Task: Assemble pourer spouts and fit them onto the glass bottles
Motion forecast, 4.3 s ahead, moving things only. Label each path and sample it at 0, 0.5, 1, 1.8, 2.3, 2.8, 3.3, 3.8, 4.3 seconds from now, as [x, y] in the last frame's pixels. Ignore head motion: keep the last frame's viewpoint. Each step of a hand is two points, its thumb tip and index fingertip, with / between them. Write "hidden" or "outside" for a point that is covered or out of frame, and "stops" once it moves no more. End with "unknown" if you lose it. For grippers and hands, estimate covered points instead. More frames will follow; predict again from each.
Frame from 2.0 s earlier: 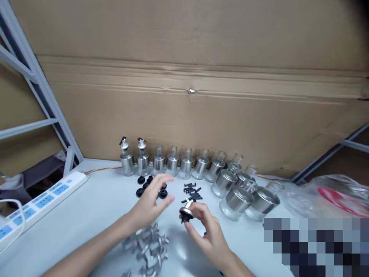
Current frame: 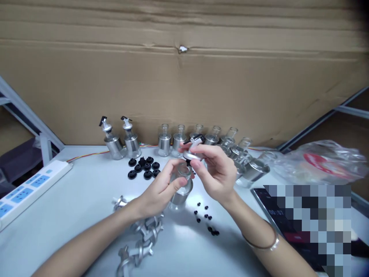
assembled silver pourer spout with black lever: [194, 154] [182, 159] [181, 159] [181, 160] [180, 162] [178, 164] [178, 163] stops
glass bottle with steel sleeve: [181, 190] [179, 186] [176, 188] [175, 200] [173, 201] [172, 201] [175, 197] stops
left hand: [186, 175]/[189, 164] [183, 170]/[187, 153] [183, 174]/[178, 151] [182, 177]/[177, 157] [181, 176]/[175, 165] [182, 177]/[175, 171] [184, 175]/[167, 151] [179, 171]/[170, 158] [181, 174]/[172, 161]
right hand: [193, 160]/[189, 152] [184, 173]/[178, 164] [180, 181]/[180, 157] [185, 177]/[174, 162] [184, 180]/[178, 165] [183, 181]/[175, 171] [184, 177]/[185, 157] [180, 176]/[180, 155] [180, 176]/[181, 136]

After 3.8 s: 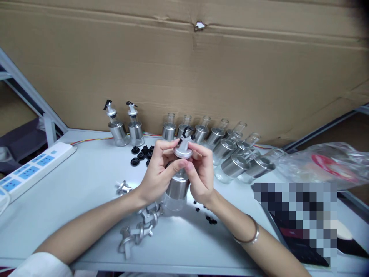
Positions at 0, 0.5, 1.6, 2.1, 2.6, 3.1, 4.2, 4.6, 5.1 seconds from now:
assembled silver pourer spout with black lever: [183, 148] [186, 149] [163, 115] [158, 107] [154, 112] stops
glass bottle with steel sleeve: [177, 188] [178, 186] [159, 146] [158, 128] [155, 131] stops
left hand: [186, 159]/[178, 147] [188, 162]/[179, 149] [169, 129]/[157, 106] [164, 114]/[154, 102] [159, 117]/[151, 106] [155, 124]/[148, 105] [153, 165]/[162, 157] [149, 165]/[156, 160] [151, 194]/[151, 193]
right hand: [186, 165]/[187, 144] [186, 164]/[192, 123] [190, 151]/[195, 119] [192, 150]/[194, 120] [194, 146]/[198, 116] [188, 151]/[185, 127] [183, 189]/[180, 188] [182, 189]/[180, 186] [182, 190]/[180, 185]

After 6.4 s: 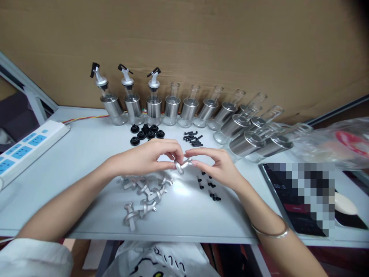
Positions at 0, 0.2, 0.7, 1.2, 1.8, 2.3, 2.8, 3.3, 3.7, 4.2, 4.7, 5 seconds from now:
silver spout body: [180, 166] [182, 166] [186, 164] [188, 164] [187, 165] [186, 166] [187, 164] [185, 158] [186, 164] [188, 168] [189, 169] [191, 170]
small black spout cap: [207, 173] [207, 173] [207, 173] [207, 173] [207, 173] [207, 173] [207, 173] [203, 169] [202, 154] [200, 161] [202, 162] [203, 163]
left hand: [177, 164]/[180, 167] [178, 164]/[182, 164] [169, 183]/[174, 180] [179, 176]/[187, 164] [184, 188]/[195, 177] [185, 185]/[195, 177] [184, 178]/[194, 172] [182, 173]/[194, 166] [179, 178]/[193, 170] [182, 183]/[194, 175] [184, 185]/[198, 178] [185, 184]/[201, 179]
right hand: [189, 162]/[184, 157] [191, 162]/[186, 160] [193, 160]/[191, 160] [192, 157]/[193, 160] [190, 162]/[190, 167] [189, 166]/[189, 171] [205, 171]/[204, 170] [206, 170]/[201, 173] [199, 156]/[194, 155] [196, 163]/[199, 161] [198, 164]/[198, 162] [202, 163]/[199, 162]

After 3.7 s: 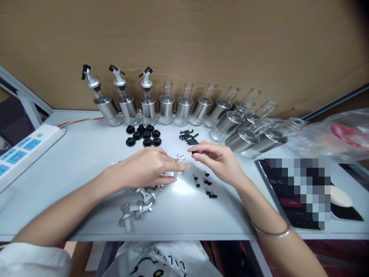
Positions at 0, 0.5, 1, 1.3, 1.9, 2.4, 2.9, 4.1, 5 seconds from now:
silver spout body: [179, 163] [181, 167] [183, 168] [184, 168] [187, 169] [189, 171] [189, 171] [186, 168] [184, 166]
small black spout cap: [193, 152] [189, 160] [190, 161] [191, 161] [194, 164] [196, 166] [195, 167] [191, 164] hidden
left hand: [174, 177]/[187, 169] [176, 182]/[189, 174] [178, 184]/[191, 177] [179, 183]/[194, 178] [182, 188]/[202, 180] [183, 192]/[202, 181] [184, 192]/[202, 183] [182, 186]/[190, 180] [175, 177]/[186, 174]
right hand: [192, 155]/[189, 154] [189, 162]/[192, 159] [191, 163]/[191, 160] [194, 161]/[192, 160] [193, 162]/[181, 165] [197, 167]/[185, 170] [196, 167]/[185, 168] [193, 163]/[191, 172] [183, 159]/[187, 170]

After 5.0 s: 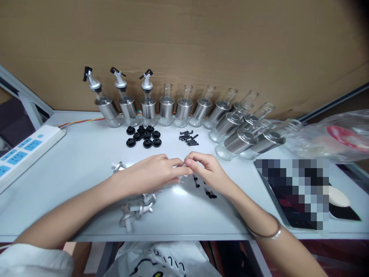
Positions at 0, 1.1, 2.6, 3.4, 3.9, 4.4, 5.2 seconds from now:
silver spout body: [184, 166] [191, 156] [182, 162] [180, 165] [177, 167] stops
black ribbed stopper: [157, 143] [157, 142] [167, 163] [168, 163] stops
left hand: [175, 177]/[186, 175] [157, 139]/[158, 141] [166, 163]/[160, 165] [165, 161]/[160, 163] [166, 162]/[162, 164] [170, 170]/[168, 162] [169, 172]/[171, 161]
right hand: [183, 160]/[187, 171] [195, 146]/[198, 162] [188, 161]/[184, 162] [184, 167]/[182, 165] [182, 170]/[178, 167] stops

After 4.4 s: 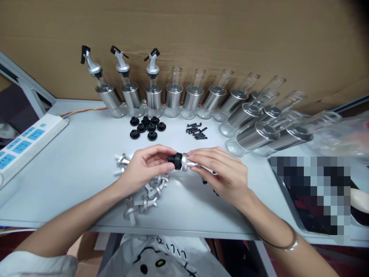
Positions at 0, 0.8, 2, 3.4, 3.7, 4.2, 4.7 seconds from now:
black ribbed stopper: [176, 161] [176, 162] [177, 169] [179, 167] [181, 167] [180, 170] [180, 173]
left hand: [176, 166]/[174, 157] [176, 168]/[178, 156] [178, 174]/[181, 167] [178, 171]/[182, 165] [175, 169]/[176, 156] [177, 177]/[177, 166] [176, 179]/[176, 167]
right hand: [192, 167]/[185, 162] [192, 166]/[187, 164] [187, 169]/[185, 172] [184, 175]/[181, 161] [186, 172]/[183, 160] [184, 178]/[177, 161] [186, 180]/[177, 165]

